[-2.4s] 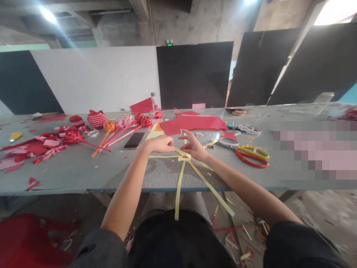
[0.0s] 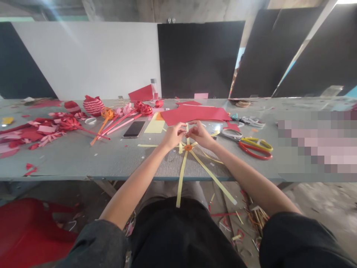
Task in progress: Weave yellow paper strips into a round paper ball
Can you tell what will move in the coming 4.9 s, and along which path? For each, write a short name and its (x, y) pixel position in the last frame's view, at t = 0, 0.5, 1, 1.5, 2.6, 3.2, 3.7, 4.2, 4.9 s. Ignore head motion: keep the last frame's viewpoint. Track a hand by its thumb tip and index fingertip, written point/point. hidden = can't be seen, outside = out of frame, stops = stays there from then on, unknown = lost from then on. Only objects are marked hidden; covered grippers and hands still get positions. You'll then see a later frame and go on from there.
left hand: (185, 133)/(188, 128) (187, 136)/(187, 128) (183, 129)/(182, 125) (184, 128)/(186, 124) (186, 131)/(186, 131) (185, 131)/(186, 133) (172, 124)/(174, 127) (178, 128)/(186, 130) (182, 134)/(189, 132)
right hand: (187, 134)/(190, 126) (189, 136)/(188, 124) (184, 133)/(186, 133) (185, 131)/(186, 131) (189, 131)/(187, 133) (188, 130)/(188, 134) (188, 129)/(189, 132) (188, 132)/(187, 135) (190, 131)/(191, 133)

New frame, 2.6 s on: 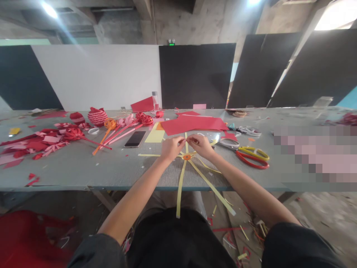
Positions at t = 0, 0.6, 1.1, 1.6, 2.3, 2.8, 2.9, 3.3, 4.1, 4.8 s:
yellow paper strip star with orange hub: (187, 157) (187, 157) (187, 157) (186, 157) (186, 157) (187, 157) (188, 157) (187, 156) (190, 154) (193, 152)
left hand: (185, 141)/(186, 141) (185, 141)/(185, 143) (172, 135)/(174, 137) (177, 138)/(185, 140) (182, 144)/(188, 142) (185, 140)/(189, 138) (186, 141)/(189, 139) (181, 134)/(179, 133) (182, 140)/(183, 134) (184, 140)/(181, 141)
right hand: (189, 141)/(187, 143) (187, 140)/(187, 144) (187, 139)/(188, 142) (187, 142)/(186, 144) (189, 141)/(190, 143) (189, 140)/(188, 142) (189, 140)/(187, 141) (192, 134)/(189, 136) (210, 142)/(206, 140) (204, 140)/(202, 140)

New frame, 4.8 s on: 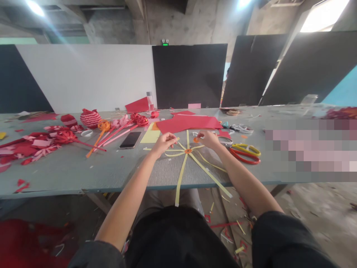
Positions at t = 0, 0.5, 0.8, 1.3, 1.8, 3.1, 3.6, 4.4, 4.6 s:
small orange paper ring: (196, 139) (183, 141) (183, 140) (182, 140) (182, 140) (180, 137) (173, 131) (178, 134) (178, 135)
left hand: (179, 140)/(176, 141) (180, 139)/(178, 142) (181, 140)/(178, 142) (181, 140)/(177, 143) (181, 139)/(179, 143) (179, 139)/(179, 142) (171, 136)/(173, 136) (177, 141)/(179, 141) (177, 142)/(179, 141)
right hand: (199, 139)/(197, 139) (184, 138)/(187, 138) (184, 138)/(187, 139) (184, 138)/(186, 138) (183, 138)/(186, 139) (180, 203)/(178, 207) (180, 137)/(180, 138) (181, 142)/(179, 142) (182, 141)/(179, 143)

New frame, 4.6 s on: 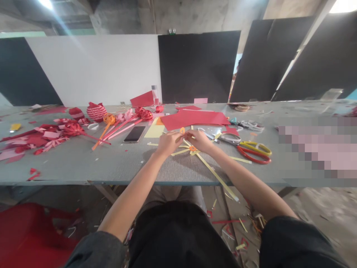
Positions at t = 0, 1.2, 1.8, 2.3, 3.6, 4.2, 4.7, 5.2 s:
small orange paper ring: (182, 130) (181, 131) (181, 133) (178, 130) (176, 124) (183, 125) (183, 128) (174, 125)
left hand: (181, 138)/(183, 137) (182, 137)/(182, 138) (183, 139)/(182, 140) (179, 135)/(179, 137) (177, 130)/(179, 129) (184, 133)/(184, 132) (181, 130)/(181, 132) (176, 127)/(176, 127)
right hand: (186, 137)/(183, 139) (185, 137)/(184, 140) (184, 139)/(183, 142) (184, 134)/(186, 135) (192, 122)/(188, 126) (193, 121)/(185, 135) (183, 134)/(186, 135) (187, 131)/(189, 132)

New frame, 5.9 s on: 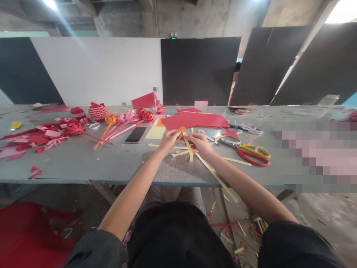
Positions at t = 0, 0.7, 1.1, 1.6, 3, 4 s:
left hand: (181, 132)/(182, 136) (181, 133)/(183, 137) (182, 132)/(184, 136) (182, 133)/(182, 138) (185, 138)/(178, 138) (177, 134)/(181, 132)
right hand: (185, 135)/(186, 139) (184, 135)/(185, 139) (185, 135)/(186, 139) (184, 136)/(185, 139) (217, 171)/(214, 171) (189, 140)/(189, 137)

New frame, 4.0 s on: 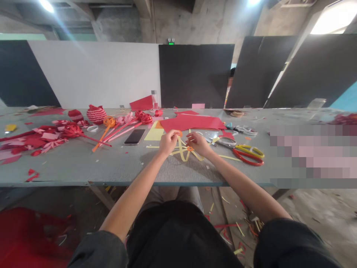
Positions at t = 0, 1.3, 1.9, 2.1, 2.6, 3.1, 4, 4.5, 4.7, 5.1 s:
small orange paper ring: (178, 133) (183, 137) (184, 137) (184, 137) (185, 137) (185, 137) (184, 136) (185, 139) stops
left hand: (176, 136)/(180, 134) (187, 141)/(187, 139) (186, 141)/(186, 140) (186, 141)/(185, 140) (186, 141)/(185, 141) (186, 141)/(186, 140) (183, 140)/(184, 140) (185, 143)/(185, 142) stops
right hand: (187, 142)/(187, 138) (187, 140)/(188, 140) (189, 140)/(188, 141) (189, 140)/(188, 141) (189, 140)/(188, 141) (189, 140)/(187, 141) (187, 138)/(187, 140) (187, 141)/(186, 145) stops

